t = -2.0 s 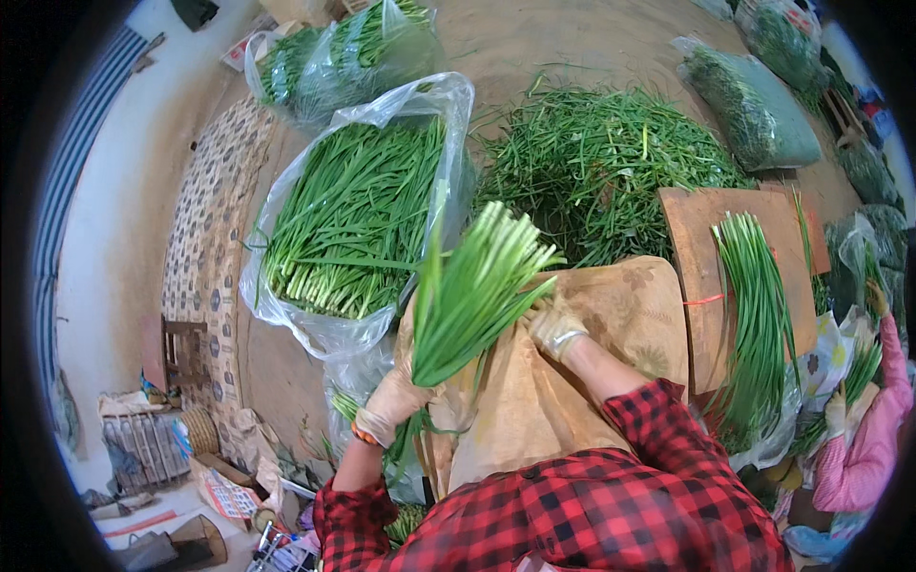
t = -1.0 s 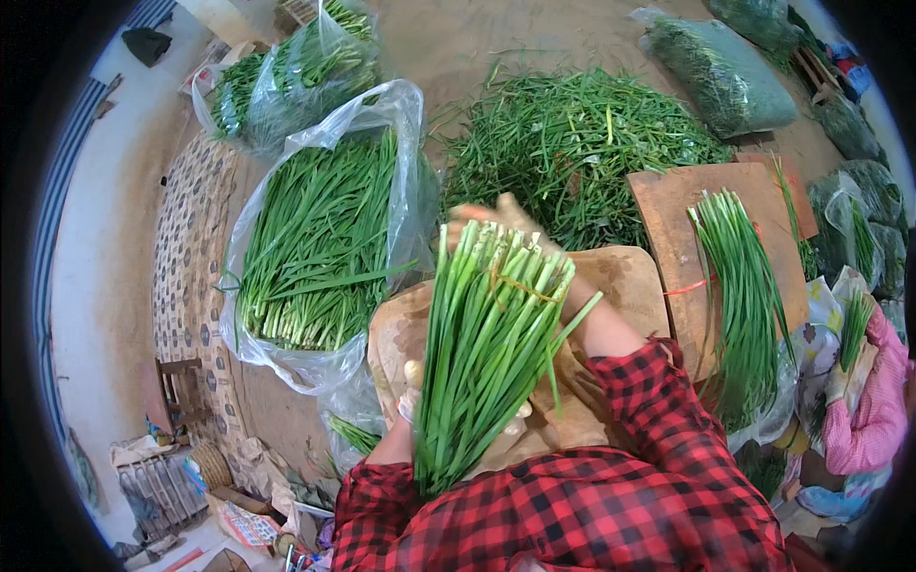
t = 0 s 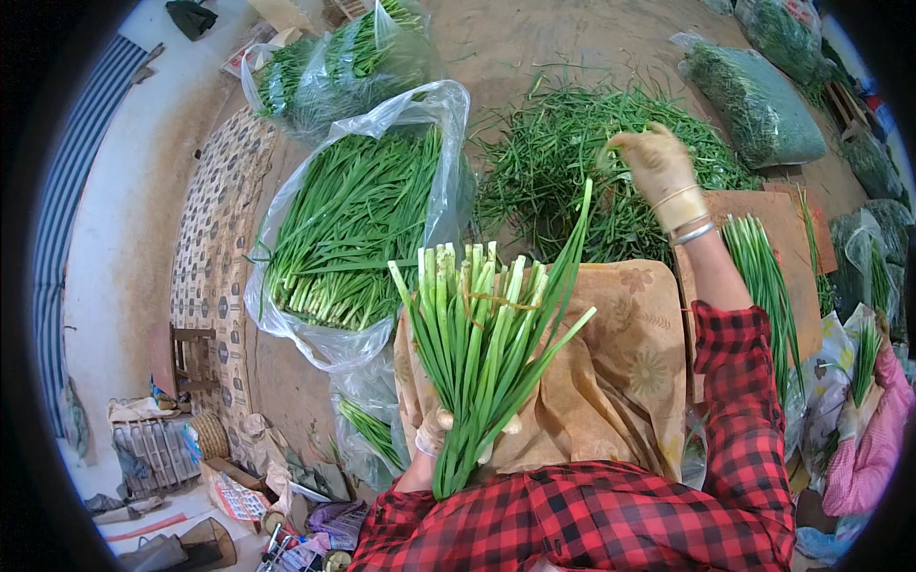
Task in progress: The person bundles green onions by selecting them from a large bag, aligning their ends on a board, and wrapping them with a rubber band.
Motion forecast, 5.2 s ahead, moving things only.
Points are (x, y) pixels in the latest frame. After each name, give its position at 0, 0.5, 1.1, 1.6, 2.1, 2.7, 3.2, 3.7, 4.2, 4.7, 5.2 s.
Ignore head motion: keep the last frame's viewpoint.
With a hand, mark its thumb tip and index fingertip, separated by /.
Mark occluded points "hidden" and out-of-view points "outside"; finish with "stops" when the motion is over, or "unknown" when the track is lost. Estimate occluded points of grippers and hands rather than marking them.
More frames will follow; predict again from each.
thick bunch of green onions: (477, 355) (465, 355) (478, 359) (483, 354) (488, 354) (482, 353) (491, 350) (526, 339) (555, 304) (700, 54) (591, 183)
left hand: (478, 410)/(491, 366) (451, 381)/(453, 329) (459, 400)/(453, 343) (471, 389)/(452, 319) (464, 414)/(472, 349) (457, 405)/(460, 343) (463, 402)/(467, 343) (518, 364)/(504, 303) (463, 235)/(497, 215) (619, 168)/(659, 211) (551, 262)/(583, 270)
right hand: (637, 151)/(626, 141) (564, 195)/(539, 204) (552, 230)/(551, 224) (509, 303)/(529, 261) (537, 257)/(540, 257) (577, 311)/(543, 289) (623, 272)/(600, 207) (578, 263)/(541, 207) (657, 179)/(652, 156) (668, 126)/(664, 87) (558, 346)/(528, 331)

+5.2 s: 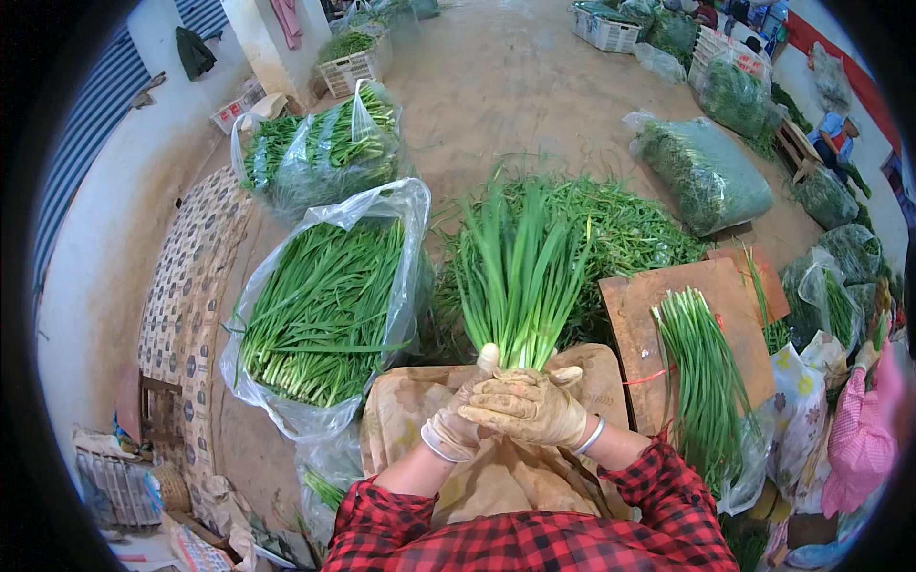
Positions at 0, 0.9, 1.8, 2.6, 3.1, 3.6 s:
thick bunch of green onions: (521, 286) (442, 280) (611, 313) (729, 389) (722, 364) (725, 372)
left hand: (490, 353)/(516, 359) (430, 402)/(440, 381) (483, 373)/(518, 318) (680, 309)/(731, 323) (684, 302)/(729, 314) (681, 336)/(733, 331)
right hand: (497, 423)/(469, 411) (507, 342)/(503, 363) (520, 319)/(498, 295) (775, 444)/(763, 420) (719, 383)/(748, 334) (742, 373)/(747, 348)

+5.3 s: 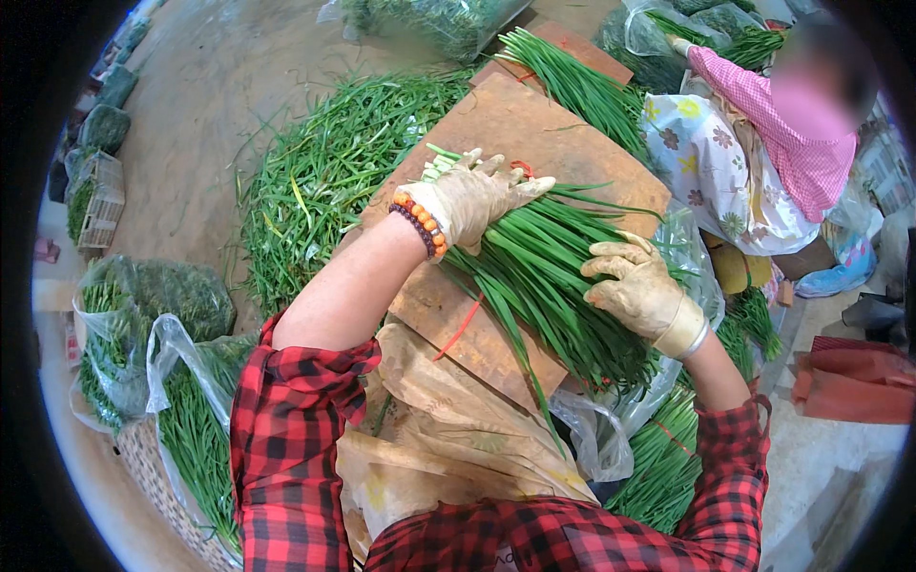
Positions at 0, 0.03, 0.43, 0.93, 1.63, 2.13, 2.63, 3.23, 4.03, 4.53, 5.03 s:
left hand: (468, 245)/(547, 182) (471, 243)/(548, 183) (480, 236)/(546, 183) (491, 253)/(547, 182) (473, 261)/(546, 183) (470, 259)/(542, 181) (470, 259)/(543, 179) (479, 260)/(541, 198) (479, 249)/(518, 228) (484, 247)/(514, 217) (502, 237)/(519, 207)
right hand: (598, 305)/(596, 303) (600, 307)/(598, 305) (618, 313)/(617, 307) (587, 320)/(580, 319) (509, 265)/(516, 260) (581, 308)/(558, 299) (593, 361)/(589, 356) (479, 38)/(477, 35) (510, 177)/(512, 176) (518, 179)/(520, 184) (534, 158)/(530, 164)

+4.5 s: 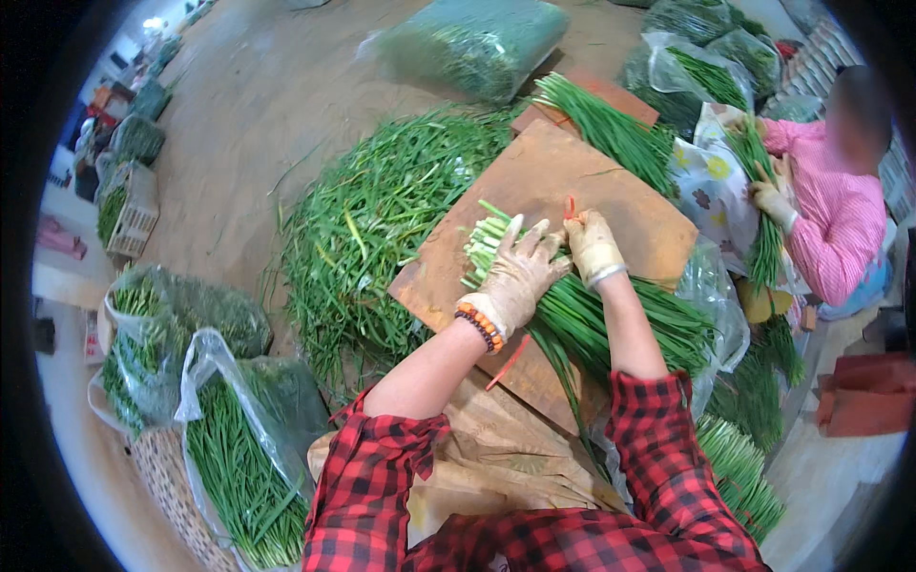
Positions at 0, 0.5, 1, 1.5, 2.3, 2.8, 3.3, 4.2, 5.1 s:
slim bunch of green onions: hidden hidden hidden (238, 393) (215, 466) (211, 481) (128, 533) (361, 555) (361, 554)
left hand: (539, 286)/(566, 259) (556, 278)/(572, 251) (242, 403)/(229, 387) (255, 370)/(238, 376) (205, 459)/(198, 438) (209, 478)/(192, 453) unknown
right hand: (569, 224)/(570, 228) (581, 204)/(575, 208) (601, 168)/(603, 178) (577, 152)/(583, 146) (225, 446)/(213, 412) (214, 335)/(213, 321) unknown

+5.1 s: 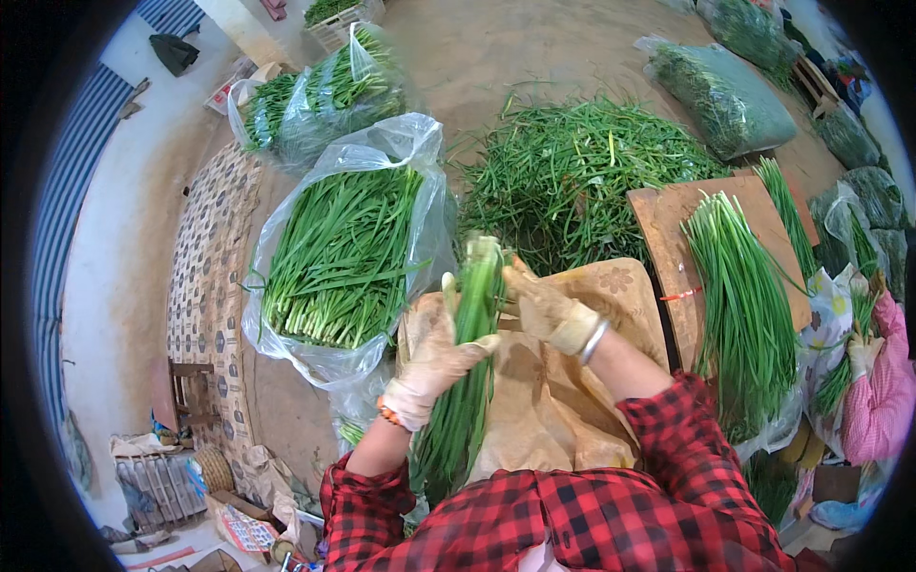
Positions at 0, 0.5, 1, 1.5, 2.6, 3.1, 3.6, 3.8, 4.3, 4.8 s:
slim bunch of green onions: (464, 357) (484, 350) (480, 355) (491, 355) (494, 361) (485, 346) (478, 347) (489, 345) (529, 115) (508, 198)
left hand: (498, 343)/(462, 285) (460, 343)/(497, 297) (474, 353)/(516, 326) (502, 385)/(529, 343) (506, 370)/(528, 345) (471, 331)/(513, 317) (490, 367)/(497, 303) (496, 354)/(523, 316) (428, 279)/(493, 276) (520, 307)/(547, 301)
right hand: (506, 285)/(497, 256) (529, 244)/(492, 235) (520, 316)/(497, 281) (530, 251)/(527, 242) (487, 242)/(490, 247) (519, 276)/(507, 263) (577, 206)/(586, 161) (529, 247)/(518, 229) (507, 216)/(507, 195) (480, 388)/(504, 397)

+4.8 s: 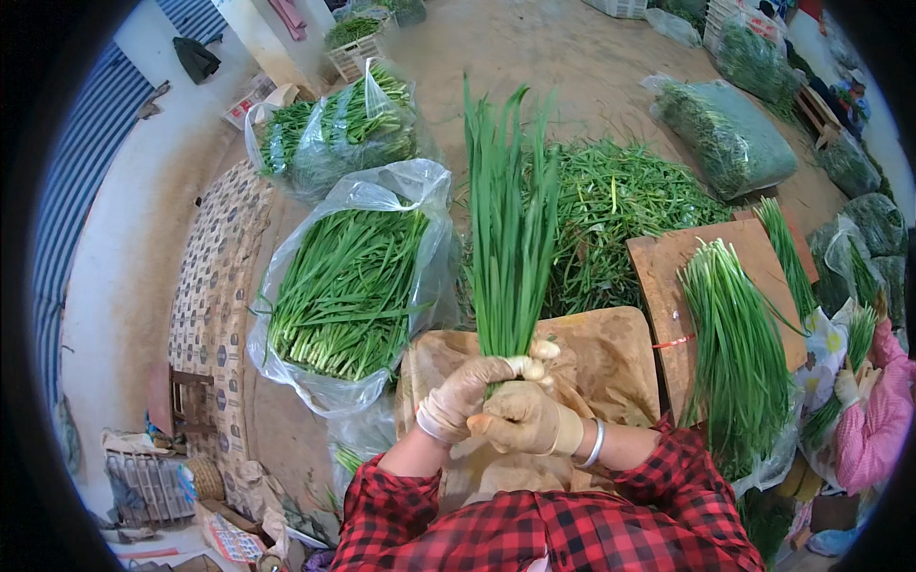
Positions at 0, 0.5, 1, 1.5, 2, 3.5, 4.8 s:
slim bunch of green onions: (508, 250) (463, 260) (471, 271) (469, 257) (429, 272) (744, 337) (733, 325)
red rubber band: (673, 342) (673, 342) (673, 342) (673, 342) (673, 342) (673, 342) (746, 288)
left hand: (514, 356)/(540, 350) (494, 352)/(523, 342) (494, 350)/(518, 346) (497, 351)/(513, 348) (451, 325)/(473, 316) (709, 298)/(743, 296) (728, 297)/(746, 285)
right hand: (473, 429)/(495, 437) (464, 429)/(484, 422) (516, 455)/(550, 428) (474, 287)/(496, 286) (562, 259)/(567, 242) (712, 350)/(715, 347) (748, 290)/(757, 299)

